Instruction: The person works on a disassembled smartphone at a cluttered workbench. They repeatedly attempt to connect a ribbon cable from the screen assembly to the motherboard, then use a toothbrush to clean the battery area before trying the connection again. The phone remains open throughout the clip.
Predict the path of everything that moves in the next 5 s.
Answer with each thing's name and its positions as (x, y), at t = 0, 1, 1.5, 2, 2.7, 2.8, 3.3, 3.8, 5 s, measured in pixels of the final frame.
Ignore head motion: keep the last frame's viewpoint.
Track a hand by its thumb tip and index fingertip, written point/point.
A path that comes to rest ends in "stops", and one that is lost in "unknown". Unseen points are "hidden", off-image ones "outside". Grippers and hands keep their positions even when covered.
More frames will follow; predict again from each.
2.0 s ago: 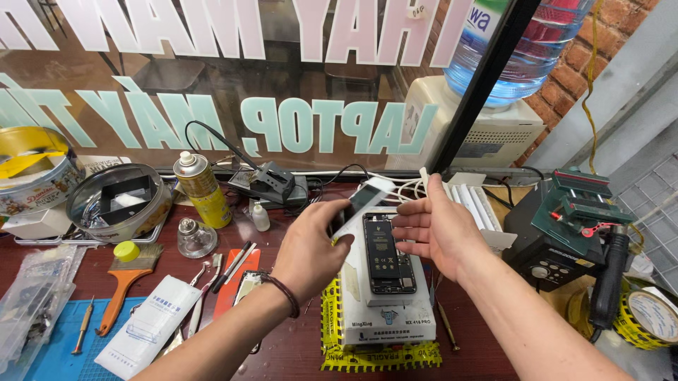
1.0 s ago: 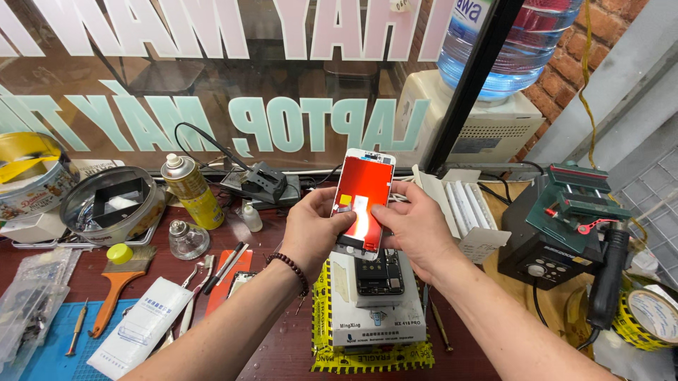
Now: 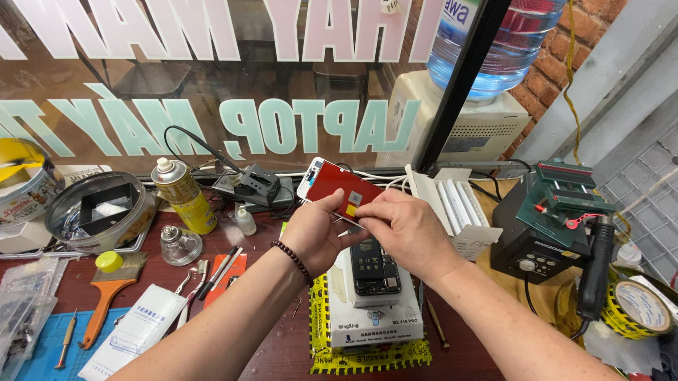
white phone screen assembly with red backing: (345, 195) (338, 168) (355, 148) (373, 162) (302, 161) (308, 164) (315, 163) (291, 176) (368, 173)
opened smartphone body with black battery: (374, 260) (374, 260) (374, 260) (374, 260) (374, 260) (374, 260) (391, 189) (397, 192) (375, 223)
left hand: (339, 192)/(352, 194) (334, 164)/(347, 165) (341, 147)/(355, 153) (331, 149)/(346, 152) (283, 173)/(288, 168) (286, 177)/(293, 171) (294, 176)/(299, 174) (268, 188)/(275, 184) (346, 172)/(351, 168)
right hand: (365, 223)/(360, 216) (364, 194)/(370, 188) (433, 159)/(435, 142) (437, 146)/(419, 140) (412, 231)/(412, 238) (398, 233)/(420, 225) (366, 233)/(410, 172) (394, 233)/(424, 163) (420, 208)/(406, 195)

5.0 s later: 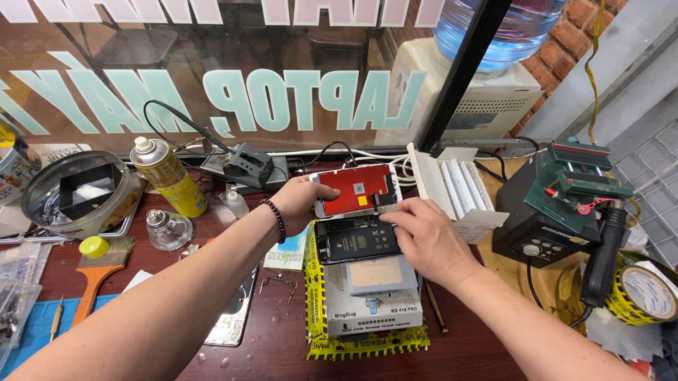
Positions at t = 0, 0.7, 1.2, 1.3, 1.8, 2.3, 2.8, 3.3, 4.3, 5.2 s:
right hand: (398, 230)/(387, 218) (381, 222)/(383, 202) (378, 214)/(380, 206) (384, 214)/(386, 206) (393, 226)/(385, 218) (390, 225)/(380, 219) (394, 228)/(378, 220) (389, 234)/(378, 221) (392, 234)/(387, 216) (392, 234)/(382, 220)

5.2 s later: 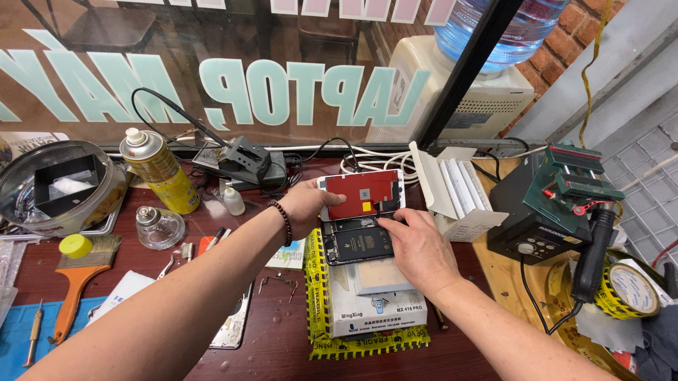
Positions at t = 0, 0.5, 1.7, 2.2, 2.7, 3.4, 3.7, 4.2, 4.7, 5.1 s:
right hand: (392, 236)/(382, 222) (392, 235)/(381, 221) (391, 235)/(391, 213) (393, 234)/(386, 214) (398, 229)/(396, 211) (399, 236)/(396, 221) (397, 237)/(391, 222) (396, 244)/(381, 230) stops

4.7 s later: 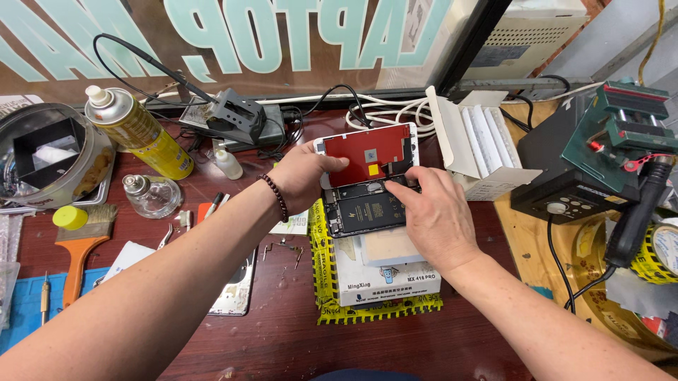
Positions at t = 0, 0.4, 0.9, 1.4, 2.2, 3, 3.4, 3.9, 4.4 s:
right hand: (410, 200)/(390, 185) (406, 196)/(389, 185) (404, 199)/(390, 184) (407, 194)/(409, 167) (405, 196)/(396, 181) (404, 196)/(394, 185) (405, 195)/(401, 176) (405, 197)/(397, 178) (405, 200)/(394, 185)

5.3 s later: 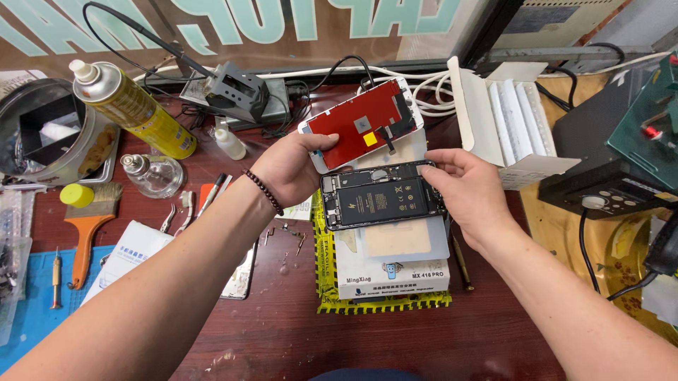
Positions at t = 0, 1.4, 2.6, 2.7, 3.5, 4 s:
white phone screen assembly with red backing: (360, 126) (376, 136) stops
left hand: (333, 134)/(345, 125) (349, 140)/(353, 131) (354, 142)/(358, 130) stops
right hand: (422, 170)/(422, 159) (401, 167)/(416, 138) (400, 167)/(409, 152) (401, 167)/(409, 151) (428, 161)/(433, 147) (415, 178)/(412, 164)

